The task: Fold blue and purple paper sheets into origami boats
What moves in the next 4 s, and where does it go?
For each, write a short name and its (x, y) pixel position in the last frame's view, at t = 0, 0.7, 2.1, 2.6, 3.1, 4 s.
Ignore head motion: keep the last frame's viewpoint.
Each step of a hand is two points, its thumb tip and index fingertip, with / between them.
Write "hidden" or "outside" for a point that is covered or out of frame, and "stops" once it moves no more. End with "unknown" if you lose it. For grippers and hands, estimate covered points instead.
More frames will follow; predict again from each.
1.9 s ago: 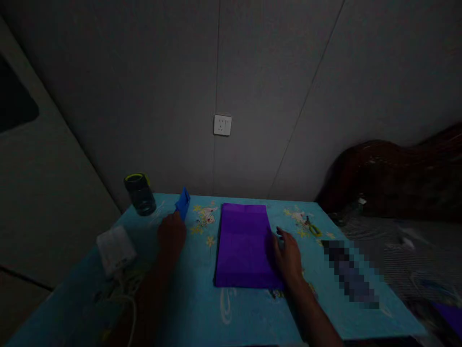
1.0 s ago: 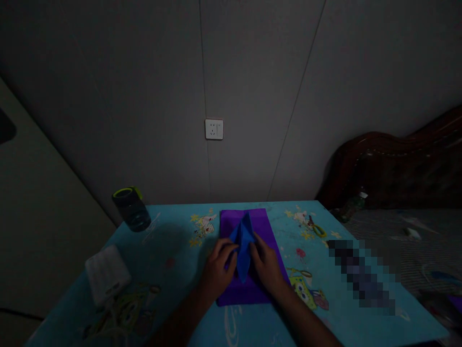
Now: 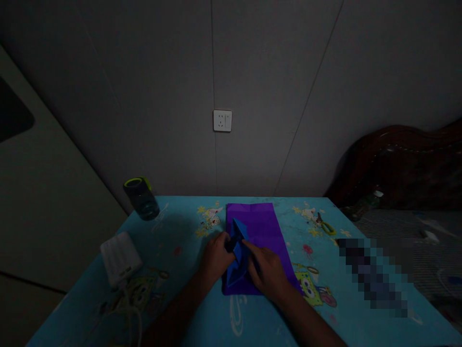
blue origami paper sheet: (238, 252) (239, 248) (243, 244) (248, 251) (249, 242) (251, 232)
left hand: (231, 248)/(232, 245) (235, 244)/(233, 234) (234, 240)/(238, 238) (237, 245)/(227, 260) (227, 232)/(227, 242) (210, 221)/(209, 233)
right hand: (250, 259)/(242, 242) (253, 255)/(245, 243) (255, 251)/(251, 236) (254, 246)/(260, 234) (273, 234)/(268, 232) (296, 228)/(292, 228)

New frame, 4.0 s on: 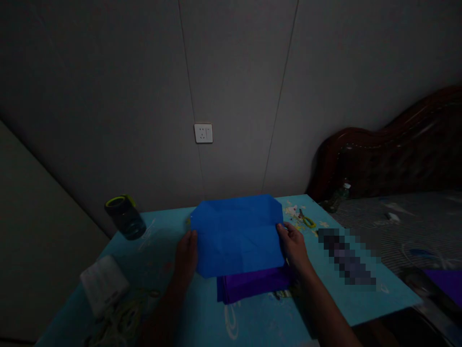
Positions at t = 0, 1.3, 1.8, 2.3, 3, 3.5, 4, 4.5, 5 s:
blue origami paper sheet: (238, 235) (270, 293) (254, 278) (259, 245) (249, 252) (250, 253) (247, 250) (244, 257) (242, 248)
purple-topped stack of paper sheets: (253, 281) (253, 281) (253, 281) (253, 281) (253, 281) (253, 281) (253, 281) (211, 246) (207, 217)
left hand: (197, 230)/(198, 242) (232, 246)/(230, 247) (211, 227)/(212, 228) (214, 230)/(205, 220) (235, 299)/(241, 293) (226, 271)/(229, 271) (224, 248)/(223, 236) (226, 246)/(226, 239) (221, 244)/(216, 230)
right hand: (277, 225)/(275, 227) (285, 231)/(280, 230) (294, 287)/(280, 286) (291, 262)/(287, 275) (280, 260)/(283, 247) (283, 248)/(286, 242) (266, 236)/(270, 231) (263, 239)/(266, 234) (265, 233)/(265, 229)

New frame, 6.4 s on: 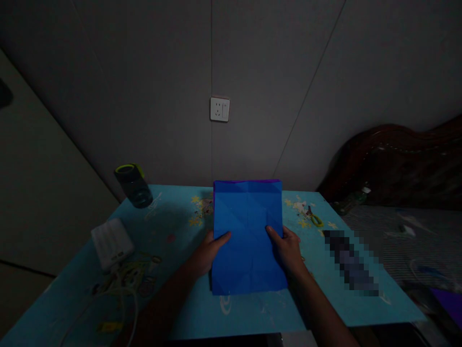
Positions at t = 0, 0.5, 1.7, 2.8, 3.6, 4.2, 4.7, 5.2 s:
blue origami paper sheet: (248, 236) (233, 219) (225, 210) (233, 212) (247, 267) (247, 225) (222, 220) (220, 216)
purple-topped stack of paper sheets: (247, 181) (206, 174) (174, 177) (200, 169) (241, 202) (233, 299) (219, 258) (214, 239)
left hand: (232, 233)/(233, 228) (218, 222)/(215, 216) (211, 217)/(206, 211) (222, 225)/(218, 215) (231, 245)/(231, 238) (206, 231)/(219, 224) (198, 217)/(199, 210) (193, 217)/(193, 207)
right hand: (268, 227)/(266, 226) (265, 231)/(259, 227) (266, 232)/(261, 229) (255, 239)/(253, 228) (285, 250)/(272, 243) (271, 230)/(267, 225) (258, 225)/(260, 216) (255, 224)/(257, 217)

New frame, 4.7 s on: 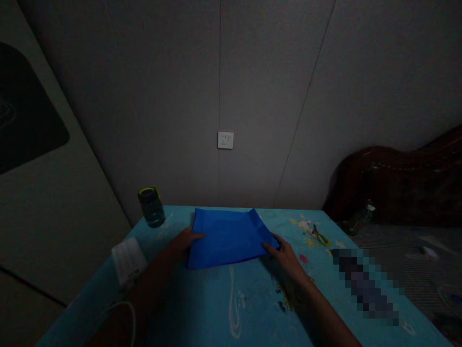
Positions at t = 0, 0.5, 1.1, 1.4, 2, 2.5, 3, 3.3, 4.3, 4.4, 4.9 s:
blue origami paper sheet: (230, 237) (227, 234) (243, 265) (237, 262) (248, 262) (244, 258) (239, 250) (242, 251) (245, 256) stops
purple-topped stack of paper sheets: (230, 263) (224, 250) (225, 211) stops
left hand: (208, 234)/(208, 228) (202, 235)/(203, 225) (222, 241)/(221, 226) (222, 236)/(225, 235) (219, 238)/(222, 238) (226, 246)/(217, 223) (223, 238)/(222, 233) (224, 241)/(224, 236) (229, 251)/(236, 240) (231, 255)/(237, 241) (231, 251)/(231, 237)
right hand: (264, 241)/(265, 233) (262, 241)/(262, 235) (281, 229)/(282, 229) (264, 240)/(265, 234) (268, 241)/(271, 244) (270, 240)/(269, 247) (261, 241)/(268, 227) (261, 242)/(263, 236) stops

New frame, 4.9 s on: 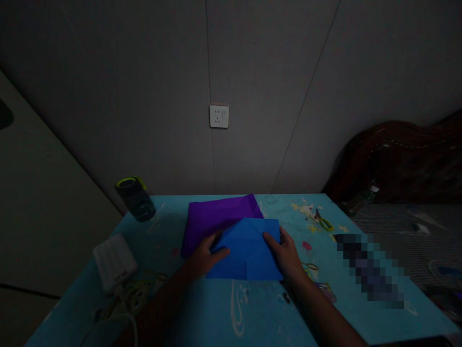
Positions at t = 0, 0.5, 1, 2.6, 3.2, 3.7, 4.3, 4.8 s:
blue origami paper sheet: (246, 250) (243, 261) (244, 260) (220, 258) (219, 253) (219, 234) (229, 253) (231, 247)
purple-topped stack of paper sheets: (220, 218) (220, 218) (220, 218) (220, 218) (230, 225) (205, 222) stops
left hand: (230, 249)/(229, 230) (226, 248)/(230, 249) (238, 254)/(237, 244) (218, 253)/(218, 248) (218, 242)/(218, 240) (216, 223)/(217, 227) (229, 240)/(231, 241) (223, 240)/(219, 223)
right hand: (265, 233)/(266, 226) (263, 243)/(252, 233) (244, 260)/(243, 234) (236, 265)/(235, 270) (261, 234)/(261, 229) (244, 230)/(247, 227) (238, 239)/(232, 240) (242, 236)/(237, 241)

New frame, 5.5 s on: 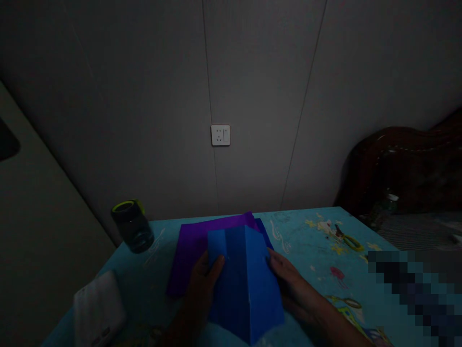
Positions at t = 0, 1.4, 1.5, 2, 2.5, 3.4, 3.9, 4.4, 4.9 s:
blue origami paper sheet: (244, 280) (242, 284) (242, 284) (243, 285) (243, 285) (247, 273) (242, 266) (244, 254) (241, 253)
left hand: (225, 255)/(226, 249) (236, 301)/(243, 279) (238, 307)/(244, 284) (227, 291)/(234, 282) (230, 286)/(235, 266) (230, 269)/(229, 265) (224, 260)/(220, 252) (218, 256)/(216, 249) (215, 258)/(211, 254)
right hand: (268, 257)/(253, 249) (248, 327)/(241, 280) (251, 334)/(242, 280) (260, 284)/(251, 283) (261, 281)/(259, 267) (273, 251)/(277, 249) (270, 254)/(267, 265) unknown

